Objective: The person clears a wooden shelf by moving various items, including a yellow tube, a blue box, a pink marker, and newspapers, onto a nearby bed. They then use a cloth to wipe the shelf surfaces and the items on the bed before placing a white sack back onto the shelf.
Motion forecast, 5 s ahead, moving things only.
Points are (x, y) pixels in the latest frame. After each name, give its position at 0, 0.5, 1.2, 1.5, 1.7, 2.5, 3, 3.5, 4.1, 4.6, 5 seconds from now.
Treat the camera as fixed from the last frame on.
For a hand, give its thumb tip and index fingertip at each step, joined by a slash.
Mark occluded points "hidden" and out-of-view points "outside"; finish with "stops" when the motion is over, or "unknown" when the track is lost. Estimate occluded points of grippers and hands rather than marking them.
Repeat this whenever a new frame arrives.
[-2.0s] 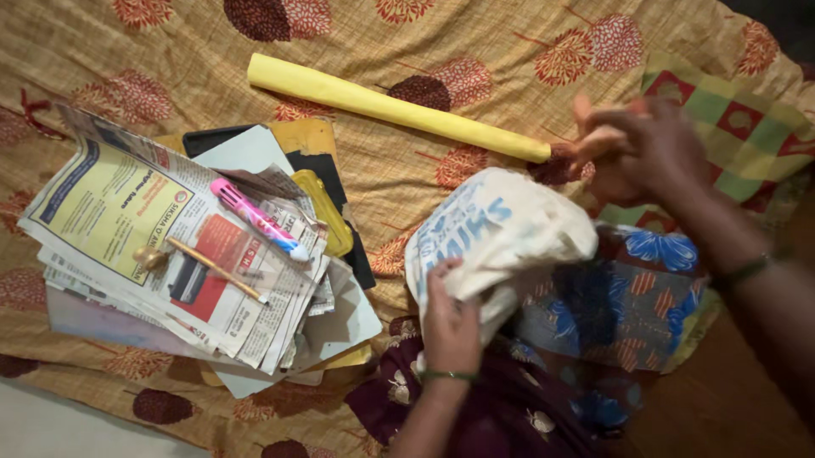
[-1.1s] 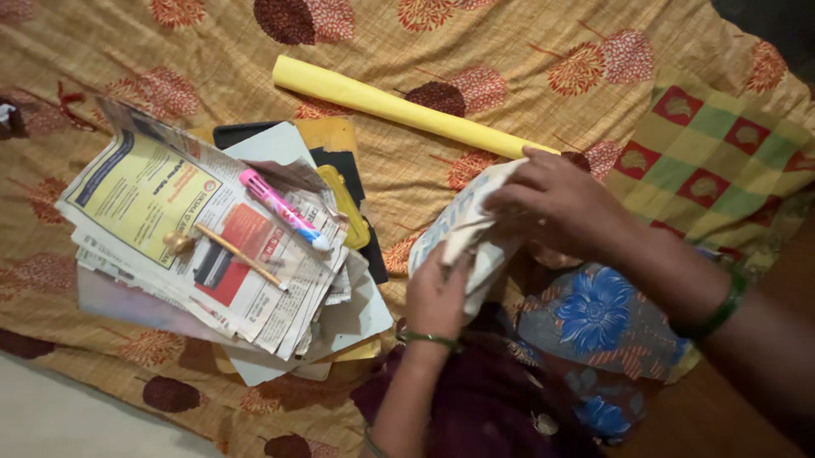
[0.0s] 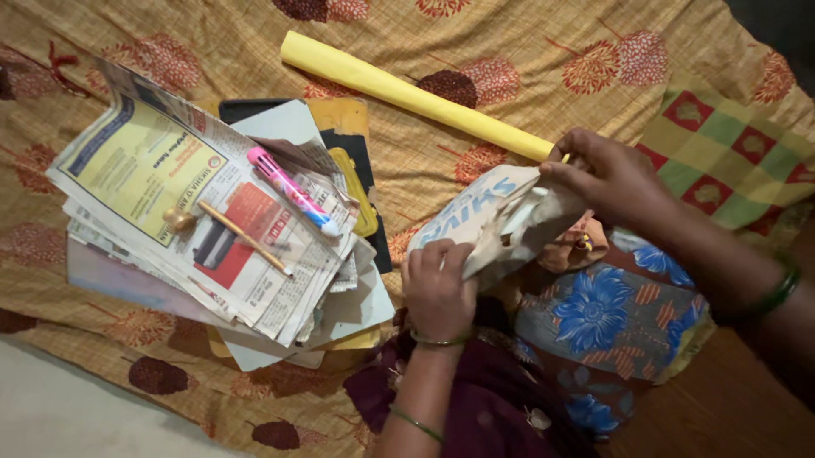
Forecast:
white sack with blue print: (497, 226) (478, 219) (480, 225) (482, 223) (470, 230) (481, 219) (484, 220) (461, 227) (459, 231) (553, 328) hidden
left hand: (464, 275)/(465, 244) (463, 243)/(449, 242) (445, 231)/(440, 219) (453, 227)/(446, 219) (445, 222)/(440, 214) (450, 259)/(446, 247) (448, 247)/(447, 241) (447, 268)/(419, 231) (435, 265)/(434, 248) (529, 405)/(540, 385) unknown
right hand: (545, 172)/(554, 165) (513, 244)/(485, 208) (496, 232)/(473, 211) (517, 268)/(471, 205) (507, 234)/(486, 183) (546, 174)/(547, 161) (506, 254)/(441, 225) (477, 240)/(458, 204) (477, 241)/(459, 226) (592, 349)/(555, 306) unknown

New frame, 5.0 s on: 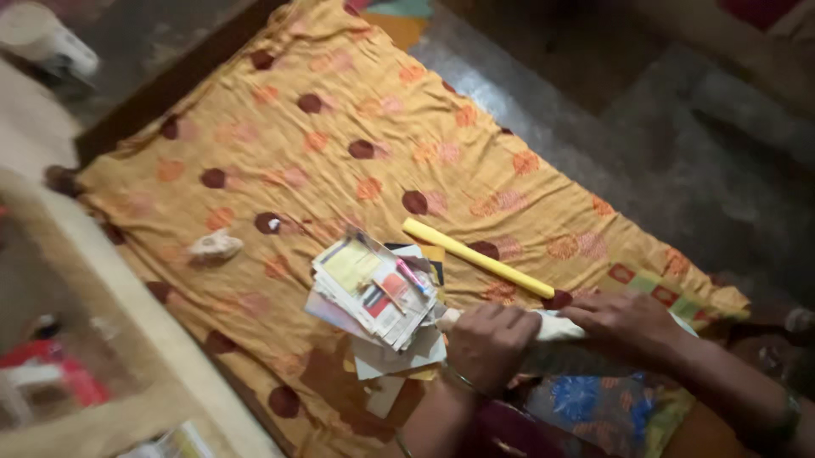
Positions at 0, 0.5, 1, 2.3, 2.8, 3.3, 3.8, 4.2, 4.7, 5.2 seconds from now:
white sack with blue print: (558, 336) outside (313, 287) (15, 152) (151, 327) outside outside outside hidden hidden
left hand: (531, 330)/(528, 324) outside unknown
right hand: (574, 336)/(557, 313) (459, 401)/(435, 313) (511, 239)/(452, 258) (388, 227)/(362, 181) (399, 94)/(360, 61) (291, 206)/(253, 187) unknown

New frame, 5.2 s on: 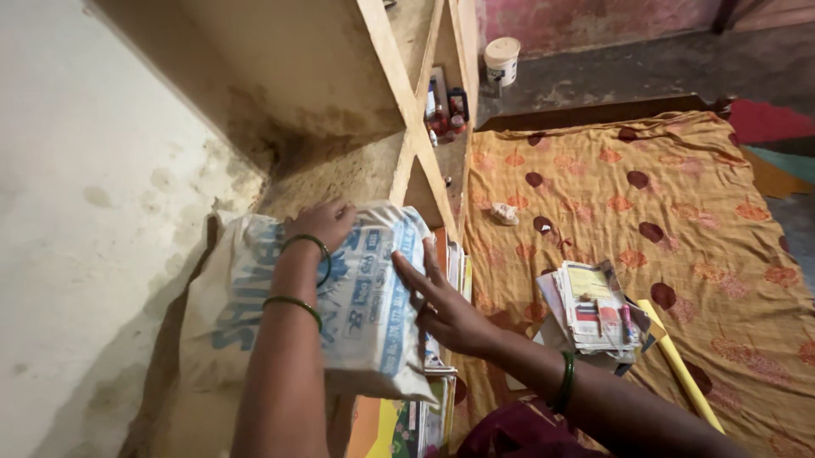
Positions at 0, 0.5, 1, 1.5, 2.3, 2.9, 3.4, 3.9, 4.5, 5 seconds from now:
white sack with blue print: (312, 303) (259, 352) (252, 361) (228, 381) (223, 384) (218, 392) (216, 393) (216, 395) (205, 397) (220, 394)
left hand: (351, 211)/(347, 213) (299, 251)/(295, 259) (282, 255)/(263, 268) (251, 268)/(232, 278) (208, 273)/(182, 281) (214, 276)/(197, 291) (217, 275)/(192, 281) (187, 284)/(159, 302) (236, 274)/(220, 286) (257, 267)/(240, 275)
right hand: (421, 317)/(393, 255) (369, 373)/(326, 314) (370, 394)/(342, 326) (367, 400)/(332, 334) (334, 441)/(337, 402) (317, 399)/(320, 339) (296, 455)/(289, 421) (317, 424)/(306, 379) (322, 394)/(308, 334) (350, 424)/(319, 389)

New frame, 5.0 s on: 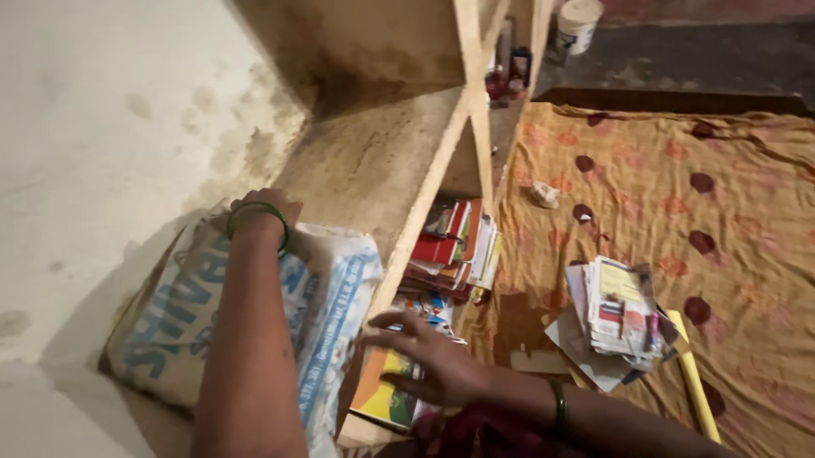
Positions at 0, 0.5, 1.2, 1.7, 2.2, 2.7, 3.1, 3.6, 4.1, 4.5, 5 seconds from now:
white sack with blue print: (255, 324) (267, 299) (267, 299) hidden hidden hidden hidden hidden hidden hidden hidden
pink and blue marker pen: (653, 329) (653, 329) (653, 329) (653, 329) (653, 329) (653, 329) (670, 348) (639, 345) (607, 333) (578, 325) (569, 323)
pencil with gold topper: (621, 318) (621, 318) (621, 318) (621, 318) (621, 318) (621, 318) (621, 318) (641, 327) (627, 330) hidden hidden
newspaper with yellow and red ads: (623, 309) (623, 309) (623, 309) (623, 309) (623, 309) (623, 309) (623, 309) (623, 309) (639, 318) (627, 310) (633, 299)
left hand: (300, 203)/(280, 208) (462, 227)/(449, 209) (691, 301)/(676, 279) (708, 323)/(695, 313) (663, 350)/(659, 345) (647, 356)/(647, 347) (644, 362)/(643, 347) (645, 353)/(643, 335) (626, 358)/(630, 344) (602, 347)/(598, 334) (640, 313)/(627, 309)
right hand: (388, 381)/(363, 341) (529, 293)/(529, 258) (731, 314)/(739, 295) (772, 358)/(774, 350) (710, 371)/(712, 367) (678, 359)/(684, 353) (664, 359)/(675, 351) (657, 356)/(665, 349) (657, 355)/(673, 351) (641, 349)/(652, 340) (646, 339)/(647, 325)

